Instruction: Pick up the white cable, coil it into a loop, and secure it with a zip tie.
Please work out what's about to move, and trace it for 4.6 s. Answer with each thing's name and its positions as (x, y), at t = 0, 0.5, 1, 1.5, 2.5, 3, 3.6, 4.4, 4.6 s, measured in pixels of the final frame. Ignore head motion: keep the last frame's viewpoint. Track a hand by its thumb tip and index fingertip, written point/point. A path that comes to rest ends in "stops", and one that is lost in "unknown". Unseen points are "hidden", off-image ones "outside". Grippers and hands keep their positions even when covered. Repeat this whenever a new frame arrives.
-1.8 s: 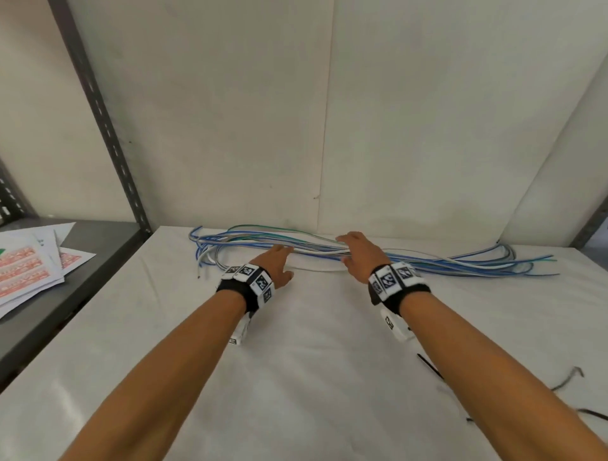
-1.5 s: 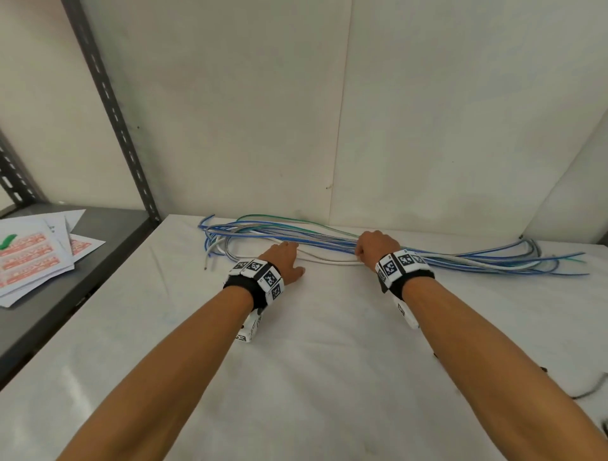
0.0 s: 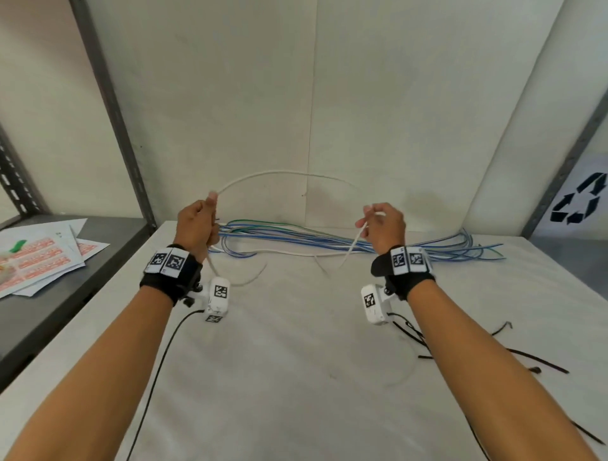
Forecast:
white cable: (299, 173) (301, 188) (292, 199) (342, 210) (298, 227) (295, 202) (298, 221) (297, 230) (295, 225)
left hand: (216, 195)/(208, 218) (230, 224)/(236, 238) (260, 230)/(273, 232) (289, 253)/(301, 258) (291, 207)/(277, 226) (261, 199)/(254, 213) (289, 202)/(272, 226) (299, 214)/(300, 239) (294, 213)/(298, 236)
right hand: (372, 204)/(372, 209) (309, 252)/(314, 262) (315, 242)/(305, 232) (309, 244)/(307, 224) (312, 223)/(308, 221) (336, 215)/(333, 222) (302, 225)/(300, 216) (311, 221)/(309, 218) (322, 210)/(321, 207)

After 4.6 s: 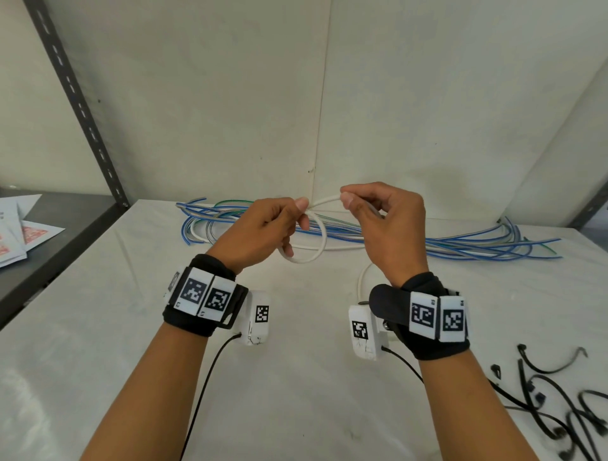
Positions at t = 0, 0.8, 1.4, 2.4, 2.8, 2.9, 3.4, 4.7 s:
white cable: (313, 228) (278, 180) (264, 178) (313, 237) (312, 242) (315, 242) (328, 245) (314, 208)
left hand: (303, 198)/(308, 231) (223, 165)/(238, 192) (193, 183)/(190, 191) (307, 202)/(307, 224) (311, 190)/(297, 223) (313, 188)/(296, 222) (325, 192)/(309, 232) (316, 192)/(310, 220)
right hand: (345, 194)/(343, 190) (321, 214)/(324, 215) (336, 202)/(332, 196) (324, 197)/(323, 211) (319, 198)/(331, 205) (323, 197)/(331, 209) (335, 195)/(345, 215) (311, 217)/(310, 239)

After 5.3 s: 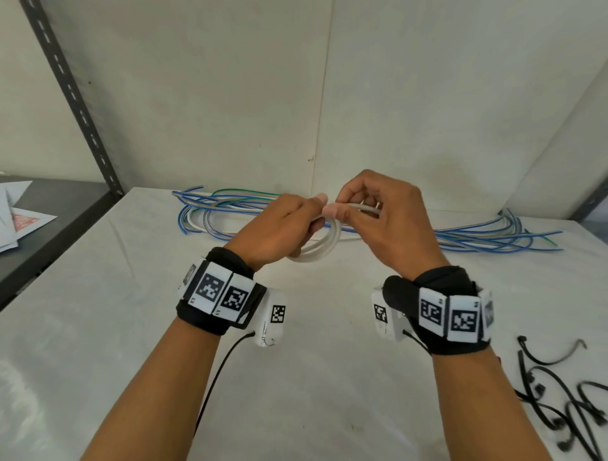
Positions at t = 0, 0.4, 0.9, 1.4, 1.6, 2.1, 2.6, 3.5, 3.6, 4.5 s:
white cable: (320, 235) (321, 230) (320, 214) (308, 207) (280, 187) (276, 179) (297, 180) (312, 238) (308, 239) (335, 223)
left hand: (322, 193)/(306, 230) (312, 193)/(295, 218) (313, 172)/(288, 202) (294, 163)/(274, 196) (253, 153)/(238, 187) (236, 156)/(244, 173) (268, 158)/(284, 184) (292, 168)/(296, 187) (287, 179)/(283, 178) (313, 199)/(322, 215)
right hand: (325, 206)/(339, 206) (316, 187)/(332, 197) (335, 180)/(338, 182) (333, 182)/(324, 175) (341, 184)/(339, 157) (318, 208)/(308, 193) (304, 217)/(311, 215) (322, 189)/(324, 200) (318, 190)/(325, 207) (342, 183)/(340, 190)

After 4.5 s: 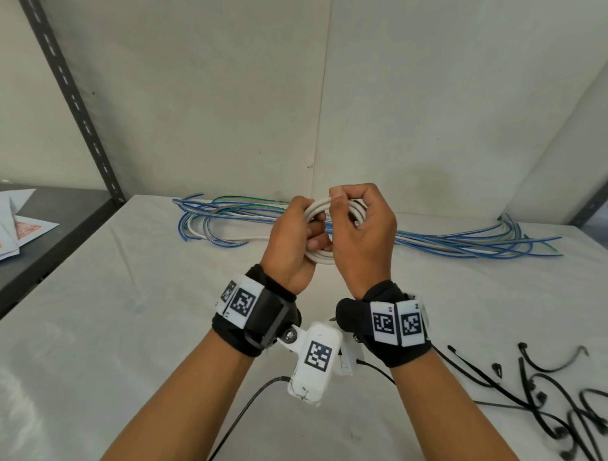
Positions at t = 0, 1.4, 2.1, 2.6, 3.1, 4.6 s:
white cable: (333, 230) (365, 290) (316, 246) (292, 229) (299, 237) (297, 226)
black zip tie: (496, 385) (459, 375) (343, 243) (286, 209) (305, 222) (300, 205)
left hand: (311, 206)/(320, 222) (352, 244)/(358, 254) (289, 205)/(295, 212) (270, 195)/(278, 200) (285, 191)/(299, 197) (269, 189)/(270, 174)
right hand: (339, 190)/(337, 197) (414, 337)/(434, 313) (345, 191)/(343, 189) (304, 210)/(305, 209) (310, 207)/(314, 208) (315, 206)/(318, 203)

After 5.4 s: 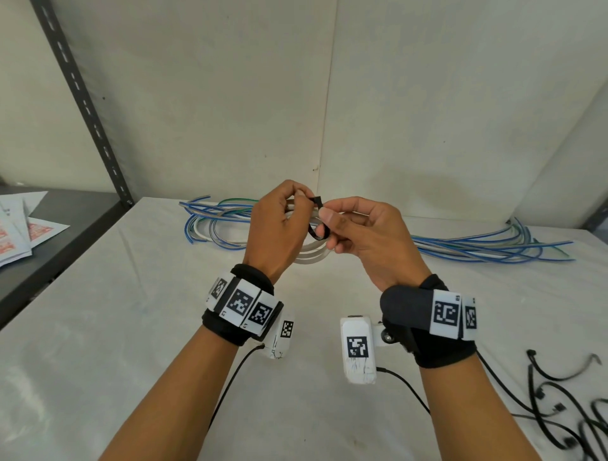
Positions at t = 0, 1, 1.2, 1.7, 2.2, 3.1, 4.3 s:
white cable: (310, 240) (326, 245) (328, 258) (331, 269) (317, 257) (310, 253) (296, 247)
black zip tie: (317, 222) (341, 229) (342, 233) (344, 231) (322, 217) (311, 215) (309, 212)
left hand: (299, 192)/(312, 200) (334, 216)/(333, 223) (337, 215)/(339, 228) (341, 217)/(346, 237) (316, 208)/(305, 232) (304, 207)/(309, 205) (301, 193)/(302, 219)
right hand: (325, 212)/(324, 210) (345, 203)/(344, 203) (347, 200)/(338, 211) (360, 199)/(354, 212) (349, 204)/(343, 224) (329, 216)/(315, 218) (318, 217)/(313, 211)

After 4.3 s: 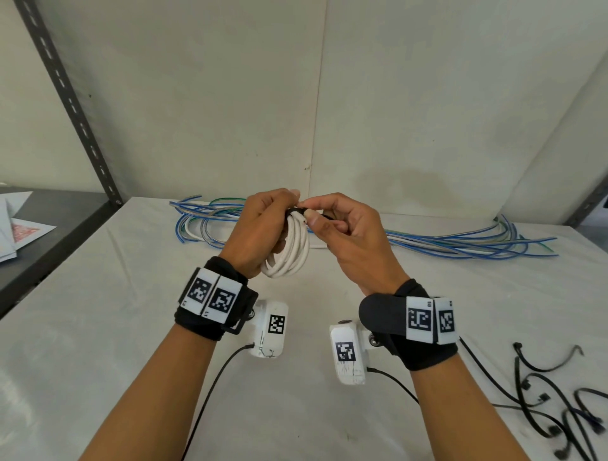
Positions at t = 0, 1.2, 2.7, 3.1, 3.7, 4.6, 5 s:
white cable: (288, 245) (286, 233) (289, 235) (286, 232) (294, 241) (277, 239) (317, 234)
black zip tie: (300, 210) (299, 209) (311, 221) (298, 215) (304, 220) (286, 206) (309, 202)
left hand: (293, 191)/(293, 218) (267, 177)/(281, 215) (291, 178)/(278, 212) (278, 180)/(272, 210) (285, 179)/(287, 219) (287, 183)/(288, 215) (295, 177)/(322, 202)
right hand: (309, 215)/(304, 209) (312, 216)/(309, 207) (299, 224)/(298, 211) (301, 215)/(295, 209) (302, 222)/(296, 214) (299, 218)/(295, 216) (321, 208)/(317, 203)

